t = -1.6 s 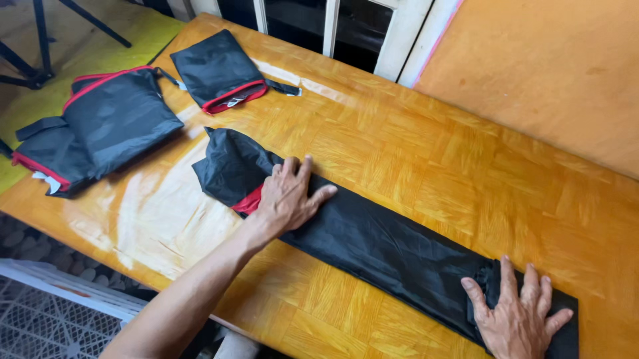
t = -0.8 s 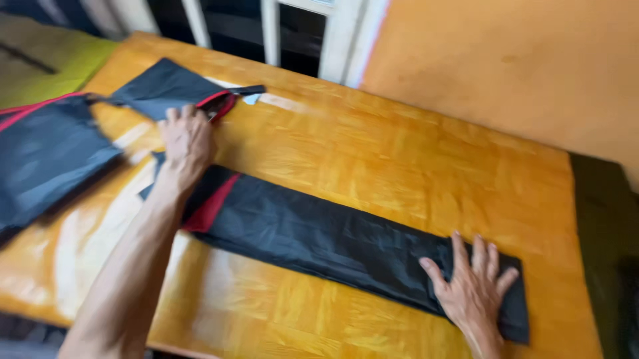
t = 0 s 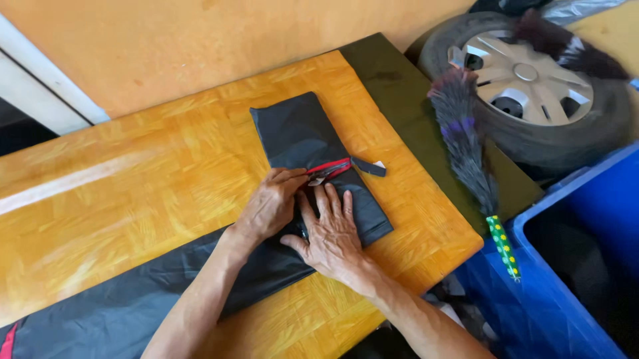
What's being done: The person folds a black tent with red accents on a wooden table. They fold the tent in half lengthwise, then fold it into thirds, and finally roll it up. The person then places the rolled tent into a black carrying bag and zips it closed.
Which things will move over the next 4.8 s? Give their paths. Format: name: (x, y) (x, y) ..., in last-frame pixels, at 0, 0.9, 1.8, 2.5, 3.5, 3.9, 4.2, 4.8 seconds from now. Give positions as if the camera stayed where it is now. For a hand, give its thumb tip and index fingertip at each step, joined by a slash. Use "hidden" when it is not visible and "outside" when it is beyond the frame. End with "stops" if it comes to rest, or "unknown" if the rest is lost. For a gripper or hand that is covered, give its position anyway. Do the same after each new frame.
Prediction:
black folded tent with red accent: (155, 297) (179, 288) (178, 290) (191, 284) (193, 284) (193, 284) (193, 284) (199, 281)
black carrying bag with red zipper: (301, 137) (316, 137) (314, 139) (317, 136) (320, 135) (323, 136) (323, 136) (318, 137)
left hand: (293, 190)/(308, 177) (302, 201)/(295, 192) (313, 214)/(307, 197) (316, 218)/(305, 200) (314, 188)/(318, 185) (308, 189)/(318, 184) (311, 190)/(318, 184) (306, 186)/(312, 189)
right hand: (280, 240)/(299, 195) (292, 242)/(310, 194) (295, 249)/(315, 202) (314, 228)/(327, 188) (324, 222)/(339, 181) stops

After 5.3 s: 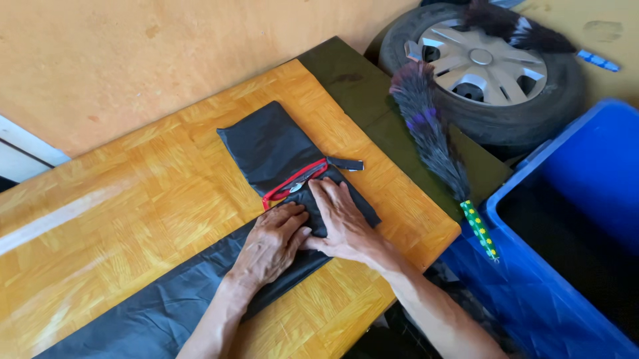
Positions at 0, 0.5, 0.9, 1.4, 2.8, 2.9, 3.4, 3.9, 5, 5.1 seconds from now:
black folded tent with red accent: (170, 307) (171, 308) (165, 314) (167, 311) (183, 301) (181, 304) (174, 305) (157, 315) (105, 358) (106, 356)
left hand: (309, 230)/(309, 216) (305, 224)/(306, 208) (271, 199)/(275, 186) (273, 200)/(275, 190) (302, 233)/(316, 210) (301, 234)/(316, 211) (300, 231)/(315, 213) (303, 230)/(312, 211) (244, 214)/(248, 226) (248, 232)/(247, 229)
right hand: (306, 242)/(308, 180) (308, 239)/(324, 183) (307, 239)/(324, 183) (307, 238)/(324, 182) (309, 242)/(324, 184) (312, 240)/(325, 182) (335, 174)/(339, 167) (318, 213)/(332, 205) (302, 265)/(269, 252) (308, 279)/(267, 255)

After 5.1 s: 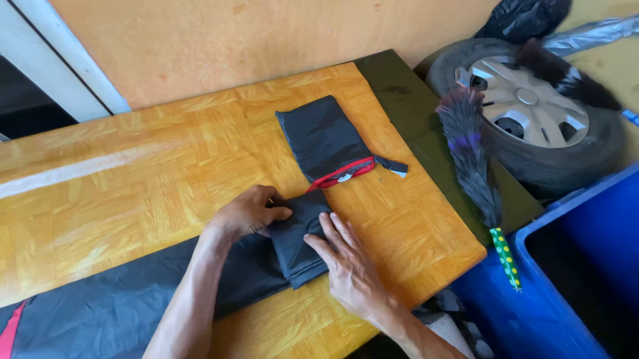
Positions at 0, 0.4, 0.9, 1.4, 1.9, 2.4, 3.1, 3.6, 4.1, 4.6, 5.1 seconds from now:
black folded tent with red accent: (145, 297) (143, 296) (148, 294) (142, 295) (128, 298) (128, 296) (120, 307) (113, 312) (117, 311) (117, 311) (129, 302)
black carrying bag with red zipper: (324, 141) (324, 141) (325, 137) (297, 149) (272, 156) (267, 156) (268, 157) (267, 157) (266, 158) (263, 156) (260, 155)
left hand: (289, 213)/(287, 210) (285, 213)/(280, 205) (324, 181)/(329, 165) (272, 162)/(272, 194) (252, 155)/(256, 192) (250, 156)/(252, 196) (244, 234)/(254, 187) (249, 228)/(254, 204) (249, 228)/(250, 201) (248, 203)/(241, 212) (272, 236)/(256, 223)
right hand: (339, 269)/(306, 237) (285, 249)/(306, 201) (282, 261)/(281, 228) (282, 262)/(282, 225) (282, 260)/(283, 225) (282, 259)/(281, 225) (279, 263)/(277, 228) (277, 263)/(275, 230) (277, 264)/(274, 230) (278, 264)/(275, 230) (284, 265)/(278, 230)

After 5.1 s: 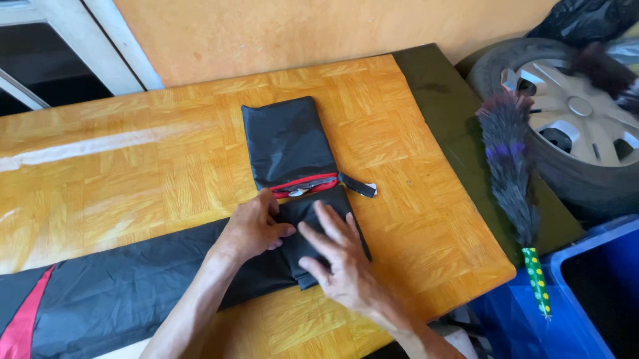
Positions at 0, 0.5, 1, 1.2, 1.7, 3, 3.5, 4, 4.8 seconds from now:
black folded tent with red accent: (150, 281) (155, 279) (152, 281) (153, 281) (151, 282) (149, 282) (148, 279) (160, 280) (193, 275)
left hand: (293, 230)/(277, 215) (291, 231)/(280, 222) (294, 236)/(285, 210) (298, 235)/(287, 208) (284, 215)/(269, 204) (273, 185)/(274, 199) (289, 244)/(291, 211) (302, 246)/(303, 210) (331, 252)/(316, 209)
right hand: (303, 262)/(300, 225) (335, 189)/(332, 184) (336, 190)/(347, 178) (322, 213)/(332, 188) (308, 233)/(324, 196) (292, 251)/(316, 209) (300, 249)/(317, 207) (344, 202)/(349, 196) (338, 227)/(343, 191)

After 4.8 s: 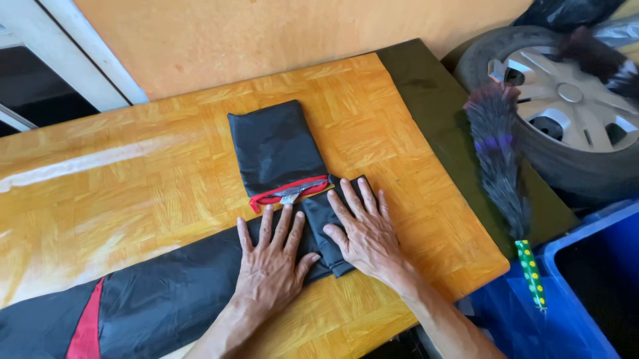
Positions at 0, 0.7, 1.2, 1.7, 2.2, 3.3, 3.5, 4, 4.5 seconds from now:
black folded tent with red accent: (180, 287) (190, 290) (179, 288) (172, 288) (167, 293) (176, 287) (173, 287) stops
left hand: (319, 256)/(302, 214) (293, 276)/(260, 238) (260, 292)/(256, 254) (262, 295)/(214, 253) (280, 294)/(215, 250) (321, 272)/(295, 214) stops
right hand: (325, 230)/(328, 194) (324, 233)/(323, 196) (307, 245)/(302, 209) (293, 255)/(301, 210) (295, 255)/(291, 214) (350, 200)/(355, 185) (340, 204)/(339, 191) (348, 188)/(365, 201) (325, 178)/(319, 172)

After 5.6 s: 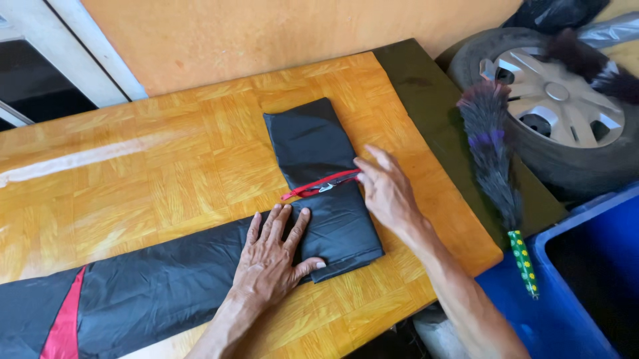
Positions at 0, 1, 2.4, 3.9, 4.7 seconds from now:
black folded tent with red accent: (178, 282) (169, 282) (172, 286) (184, 290) (192, 293)
left hand: (323, 263)/(307, 211) (314, 262)/(301, 204) (310, 275)/(293, 218) (277, 235)/(259, 215) (278, 263)/(269, 227)
right hand: (364, 175)/(357, 159) (317, 229)/(326, 193) (377, 227)/(371, 219) (307, 227)/(305, 191) (286, 250)/(303, 209)

